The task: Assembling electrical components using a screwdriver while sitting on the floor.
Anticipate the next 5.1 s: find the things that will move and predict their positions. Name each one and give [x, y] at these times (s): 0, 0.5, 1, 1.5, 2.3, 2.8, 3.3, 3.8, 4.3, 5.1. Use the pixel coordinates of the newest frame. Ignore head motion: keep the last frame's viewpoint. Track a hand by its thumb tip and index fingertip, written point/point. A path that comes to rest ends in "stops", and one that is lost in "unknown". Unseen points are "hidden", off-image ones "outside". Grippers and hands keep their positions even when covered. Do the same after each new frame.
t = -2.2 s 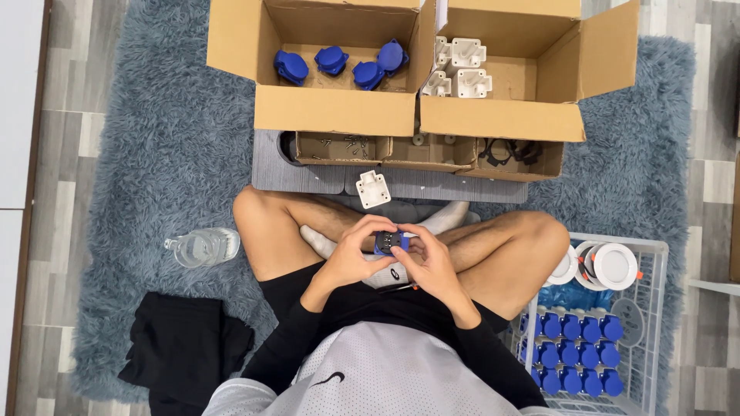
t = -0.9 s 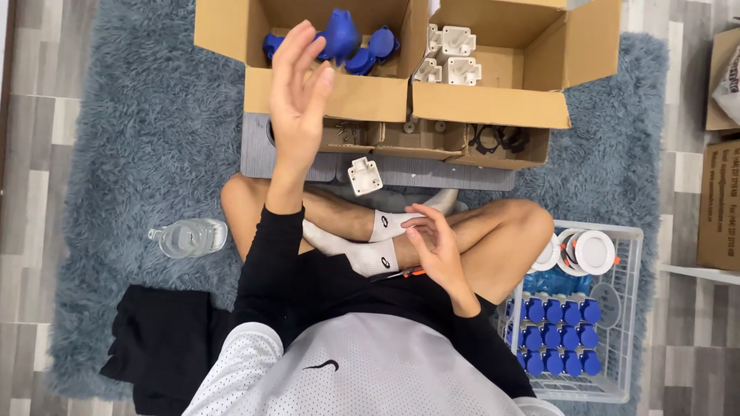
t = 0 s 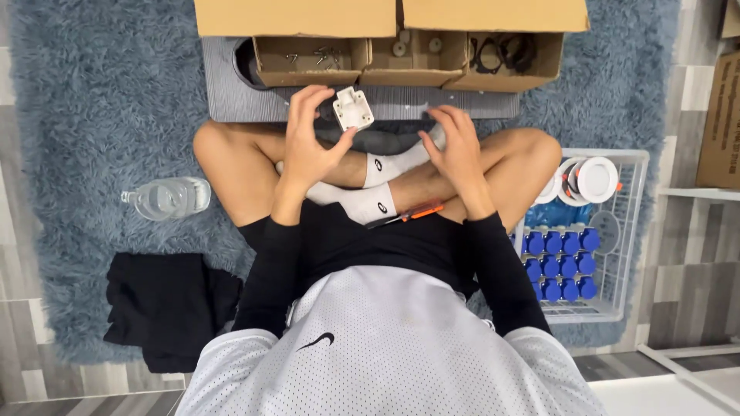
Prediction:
white square socket housing: [353, 110] [349, 117] [359, 120] [355, 127] [358, 123] [360, 124] [359, 120] stops
left hand: [356, 128]/[333, 91] [359, 136]/[338, 94] [366, 137]/[350, 97] [375, 141]/[357, 98] [377, 142]/[360, 98] [379, 142]/[362, 97] [379, 139]/[361, 95] [376, 141]/[361, 97] stops
right hand: [419, 133]/[428, 112] [411, 128]/[408, 127] [378, 124]/[373, 119] [359, 114]/[352, 113] [363, 114]/[357, 114] [365, 112]/[358, 111] [364, 113]/[356, 112] [365, 113]/[357, 113] [365, 115]/[359, 115] [367, 119]/[361, 120]

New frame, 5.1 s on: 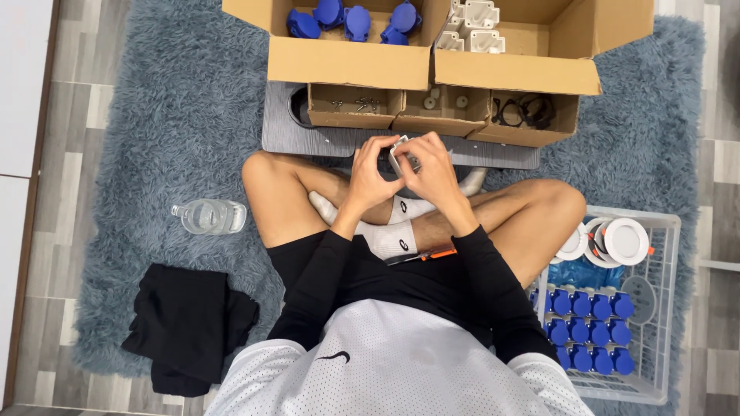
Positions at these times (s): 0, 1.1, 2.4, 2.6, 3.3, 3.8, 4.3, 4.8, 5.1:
right hand: [401, 156]/[396, 155] [432, 149]/[430, 142] [408, 152]/[402, 149] stops

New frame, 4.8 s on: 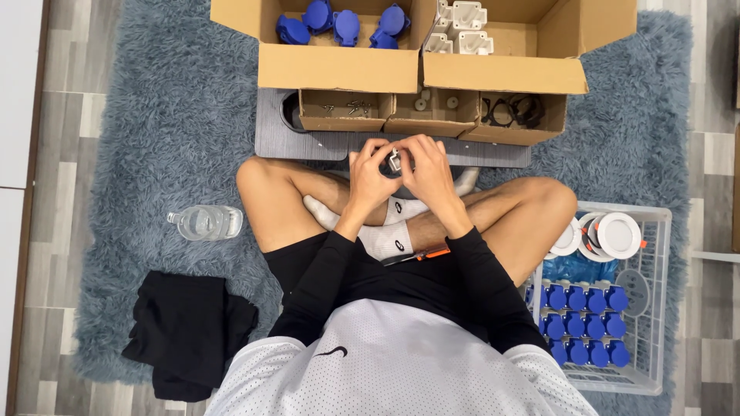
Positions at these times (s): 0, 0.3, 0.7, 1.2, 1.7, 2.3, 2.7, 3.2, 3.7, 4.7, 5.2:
right hand: [402, 151]/[394, 149] [401, 153]/[395, 151] [401, 153]/[395, 152] [422, 150]/[416, 143] [429, 154]/[426, 150] [420, 150]/[416, 143] [408, 148]/[402, 146] stops

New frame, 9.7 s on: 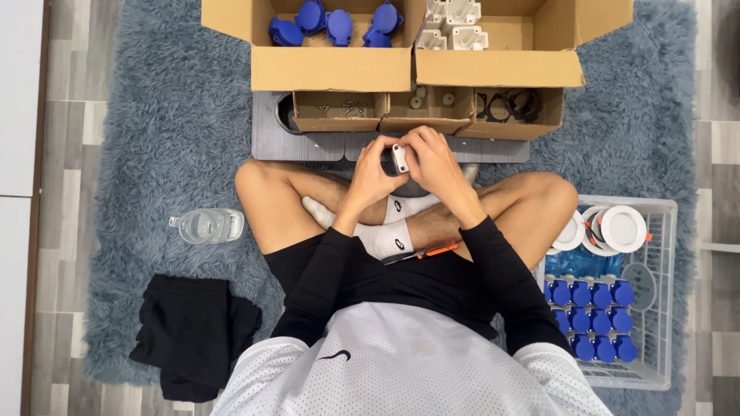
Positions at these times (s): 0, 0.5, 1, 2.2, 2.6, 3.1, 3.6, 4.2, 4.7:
white square socket housing: [400, 158] [400, 157] [400, 158] [405, 153] [408, 150] [407, 149] [407, 152] [393, 189] [394, 195]
left hand: [409, 178]/[400, 144] [408, 178]/[400, 144] [410, 178]/[401, 145] [407, 176]/[397, 142] [407, 170]/[398, 142] [412, 172]/[400, 139] [410, 175]/[399, 143] [396, 195]/[394, 164] [391, 202]/[388, 180]
right hand: [408, 148]/[401, 146] [409, 147]/[402, 145] [408, 149]/[402, 149] [422, 143]/[415, 139] [427, 158]/[424, 153] [423, 158]/[418, 158] [423, 160]/[419, 163] [432, 152]/[426, 150] [425, 174]/[415, 167]

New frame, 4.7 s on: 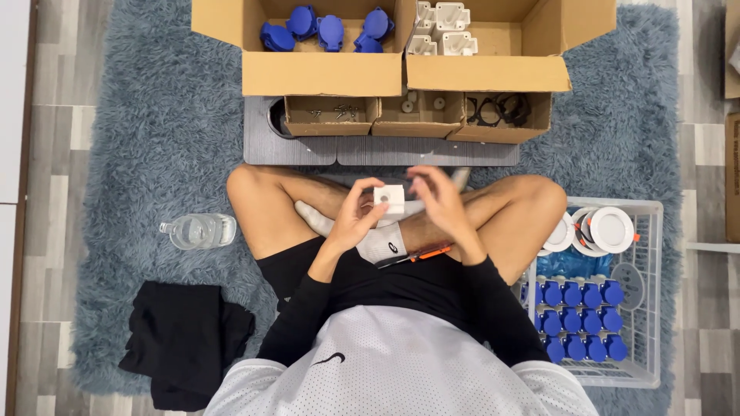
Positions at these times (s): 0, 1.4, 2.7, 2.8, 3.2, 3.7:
white square socket housing: [388, 200] [394, 215] [392, 213] [388, 216] [393, 211] [394, 213]
left hand: [386, 207]/[382, 185] [393, 228]/[392, 197] [389, 227]/[387, 190] [383, 219]/[388, 194] [391, 233]/[386, 190] [388, 227]/[388, 191]
right hand: [418, 178]/[409, 172] [400, 222]/[402, 192] [399, 227]/[404, 192] [394, 233]/[397, 196] [403, 224]/[402, 196] [398, 232]/[400, 197]

